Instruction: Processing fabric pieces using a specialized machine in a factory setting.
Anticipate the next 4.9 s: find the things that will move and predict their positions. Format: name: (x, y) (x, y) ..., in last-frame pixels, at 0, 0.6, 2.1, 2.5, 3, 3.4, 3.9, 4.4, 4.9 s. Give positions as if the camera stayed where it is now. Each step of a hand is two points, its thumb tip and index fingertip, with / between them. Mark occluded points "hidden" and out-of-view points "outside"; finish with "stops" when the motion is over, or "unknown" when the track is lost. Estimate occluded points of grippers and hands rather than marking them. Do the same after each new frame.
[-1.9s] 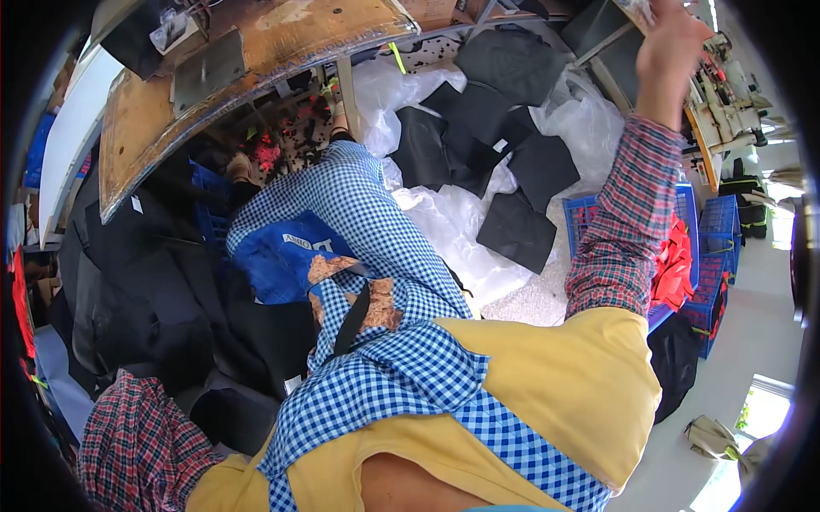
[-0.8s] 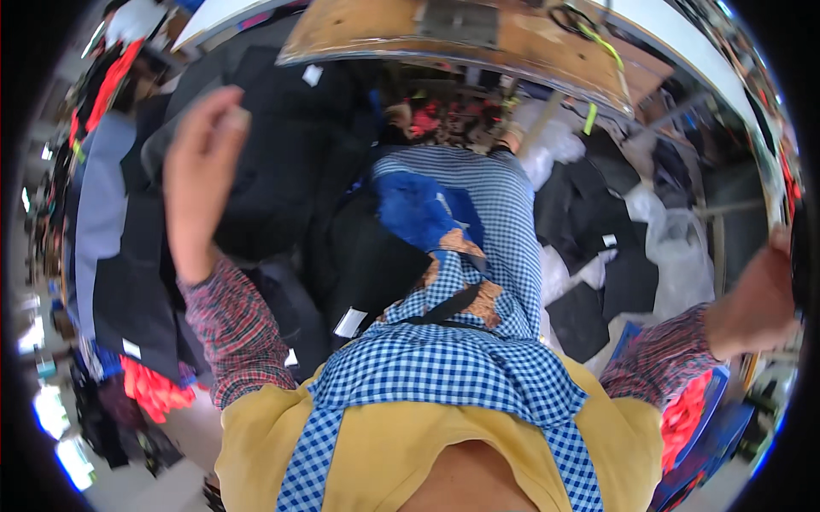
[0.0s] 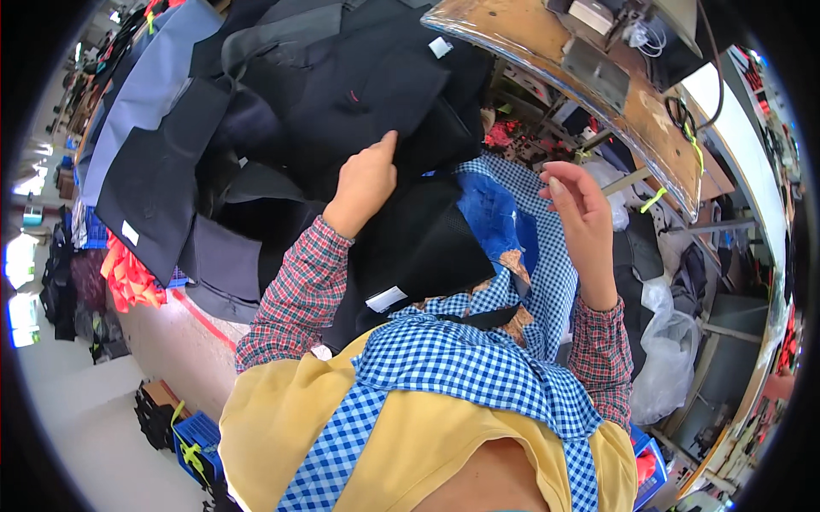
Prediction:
black fabric panel with white label: (365, 109) (510, 205) (596, 179) (670, 182) (669, 173) (672, 174) (684, 182) (739, 252) (627, 135)
left hand: (384, 163)/(393, 136) (437, 267)/(463, 259) (548, 141)/(549, 136) (632, 170)/(632, 174) (629, 152)/(627, 163) (627, 152)/(628, 159) (630, 158)/(629, 165) (622, 197)/(632, 203) (392, 64)/(412, 56)
right hand: (550, 185)/(545, 167) (580, 209)/(598, 152) (648, 127)/(633, 120) (665, 95)/(665, 84) (654, 76)/(651, 66) (654, 75)/(651, 65) (664, 83)/(662, 72) (742, 230)/(737, 214) (642, 115)/(634, 112)

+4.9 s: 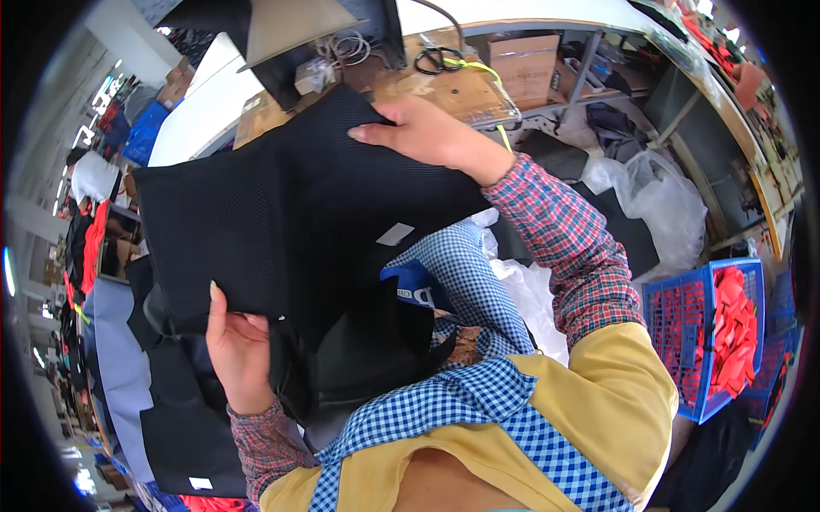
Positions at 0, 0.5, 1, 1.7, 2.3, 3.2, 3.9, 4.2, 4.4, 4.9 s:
black fabric panel with white label: (307, 211) (272, 202) (274, 193) (290, 203) (632, 126) (647, 200) stops
black fabric panel with white label: hidden hidden hidden hidden (258, 258) (235, 293) (296, 197) (296, 191) (299, 193) (318, 206)
left hand: (211, 293)/(217, 276) (188, 230)/(193, 221) (192, 207)/(199, 198) (202, 255)/(213, 243) (247, 261)/(236, 260) (244, 269)/(242, 261) (279, 116)/(277, 117) (287, 105)/(285, 106) (287, 108)/(287, 109) (259, 161)/(246, 171)
right hand: (358, 138)/(364, 135) (309, 137)/(310, 142) (321, 124)/(320, 132) (347, 139)/(348, 142) (677, 182)/(693, 183) (294, 209)/(256, 164) (307, 140)/(306, 150) (312, 131)/(310, 141) (315, 131)/(313, 140) (383, 138)/(378, 135)

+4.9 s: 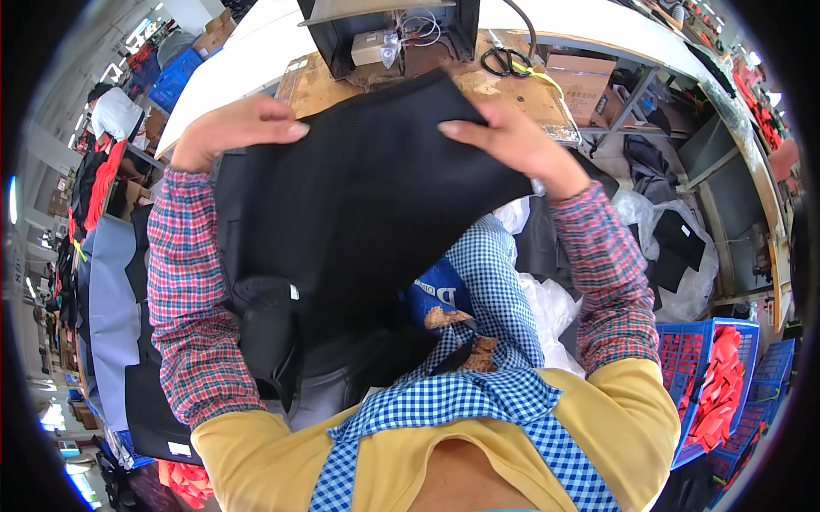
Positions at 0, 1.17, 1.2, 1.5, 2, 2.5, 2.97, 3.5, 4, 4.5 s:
black fabric panel with white label: (365, 192) (537, 145) (537, 145) (538, 144) (558, 186) (561, 268) stops
black fabric panel with white label: hidden hidden hidden hidden (230, 281) (230, 281) (244, 287) (157, 316) (323, 177) (346, 165)
left hand: (305, 130)/(286, 138) (402, 80)/(410, 76) (402, 80)/(409, 76) (405, 80)/(411, 76) (460, 131)/(453, 117) (274, 219)/(279, 215) (241, 236)/(235, 238) (276, 189)/(274, 178) (341, 79)/(342, 77) (357, 70)/(356, 70)
right hand: (447, 134)/(439, 128) (583, 82)/(582, 71) (583, 84)/(581, 71) (583, 91)/(580, 74) (638, 146)/(637, 132) (679, 168)/(681, 163) (568, 165)/(565, 154) (336, 247)/(320, 211) (357, 136)/(349, 129) (369, 125)/(362, 118)

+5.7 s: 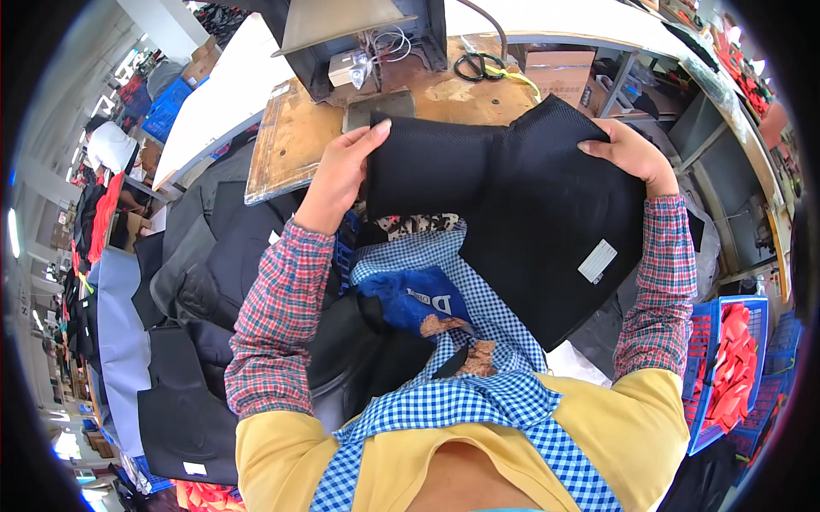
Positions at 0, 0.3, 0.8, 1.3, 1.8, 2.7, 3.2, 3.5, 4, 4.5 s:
black fabric panel with white label: (525, 198) (529, 180) (525, 164) (521, 164) (532, 178) (582, 237) stops
black fabric panel with white label: hidden hidden hidden hidden hidden (283, 259) (283, 251) (262, 277) (318, 207) (327, 184)
left hand: (387, 130)/(398, 132) (394, 106)/(401, 110) (377, 90)/(381, 92) (375, 89)/(377, 91) (397, 116)/(403, 119) (250, 278)/(231, 291) (215, 248)/(212, 242) (217, 252)/(221, 235) (307, 114)/(311, 108) (332, 90)/(333, 87)
right hand: (581, 147)/(571, 140) (580, 131)/(571, 122) (565, 111)/(555, 94) (561, 111)/(555, 99) (577, 125)/(569, 110) (566, 145)/(570, 136) (457, 200)/(445, 172) (297, 234)/(262, 166) (327, 169)/(326, 166) (341, 144)/(341, 137)

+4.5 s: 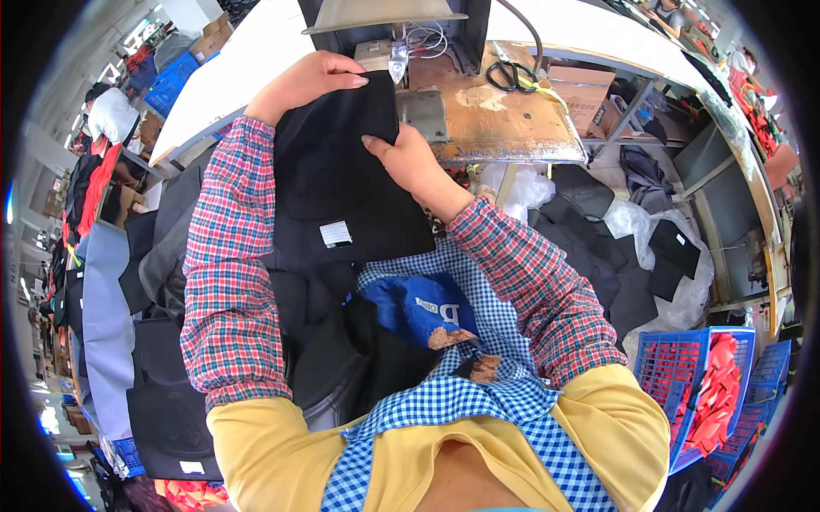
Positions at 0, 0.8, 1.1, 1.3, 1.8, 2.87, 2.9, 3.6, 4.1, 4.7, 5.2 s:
black fabric panel with white label: (340, 179) (386, 214) (457, 211) (506, 195) (544, 156) (570, 203) (572, 214) (590, 259) stops
black fabric panel with white label: hidden hidden hidden hidden hidden hidden hidden (275, 305) (305, 267) (351, 192) (352, 200)
left hand: (362, 81)/(362, 78) (370, 134)/(347, 135) (331, 141)/(336, 134) (395, 135)/(404, 127) (440, 100)/(442, 96) (443, 173)/(441, 158) (445, 196)/(441, 176) (244, 287)/(230, 283) (277, 192)/(272, 174) (372, 80)/(368, 77) (379, 95)/(376, 89)
right hand: (365, 140)/(364, 132) (431, 160)/(421, 150) (543, 148)/(534, 127) (584, 145)/(573, 131) (590, 102)/(591, 90) (612, 148)/(604, 131) (623, 167)/(613, 152) (647, 166)/(645, 157) (347, 246)/(336, 191) (375, 137)/(367, 128) (382, 154)/(373, 141)

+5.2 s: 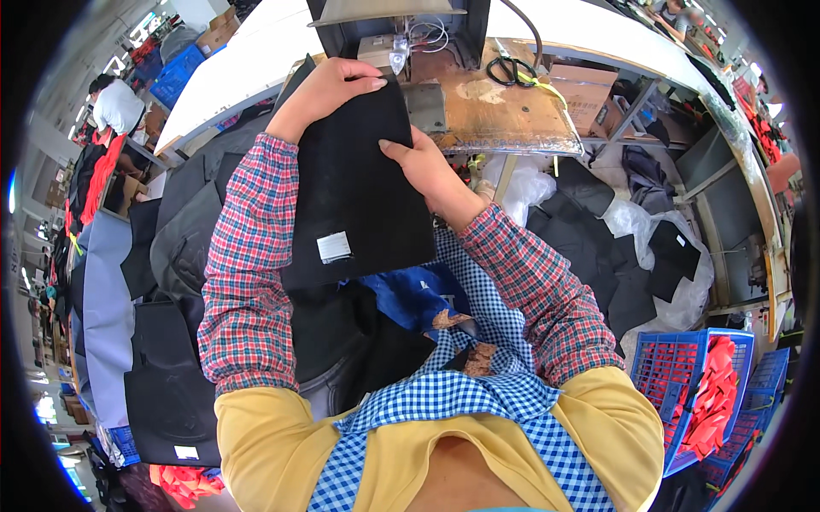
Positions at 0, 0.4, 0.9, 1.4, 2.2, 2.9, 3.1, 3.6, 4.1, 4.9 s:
black fabric panel with white label: (352, 186) (445, 212) (516, 232) (545, 142) (538, 144) (541, 150) (539, 163) (632, 195) (529, 262) (529, 262)
dark embossed fabric panel: (183, 243) (183, 243) (183, 243) (183, 243) (183, 243) (183, 243) (183, 243) (183, 243) (201, 257) (208, 333)
left hand: (381, 85)/(378, 80) (325, 152)/(312, 142) (445, 152)/(442, 116) (453, 118)/(441, 103) (437, 120)/(427, 111) (435, 126)/(425, 114) (437, 141)/(427, 125) (269, 239)/(270, 230) (249, 267)/(242, 264) (214, 281)/(222, 259)
right hand: (382, 142)/(374, 129) (511, 163)/(495, 147) (482, 141)/(481, 136) (458, 63)/(457, 55) (447, 69)/(444, 66) (445, 74)/(444, 69) (448, 85)/(446, 81) (659, 144)/(658, 132) (540, 172)/(537, 163) (298, 282)/(286, 243)

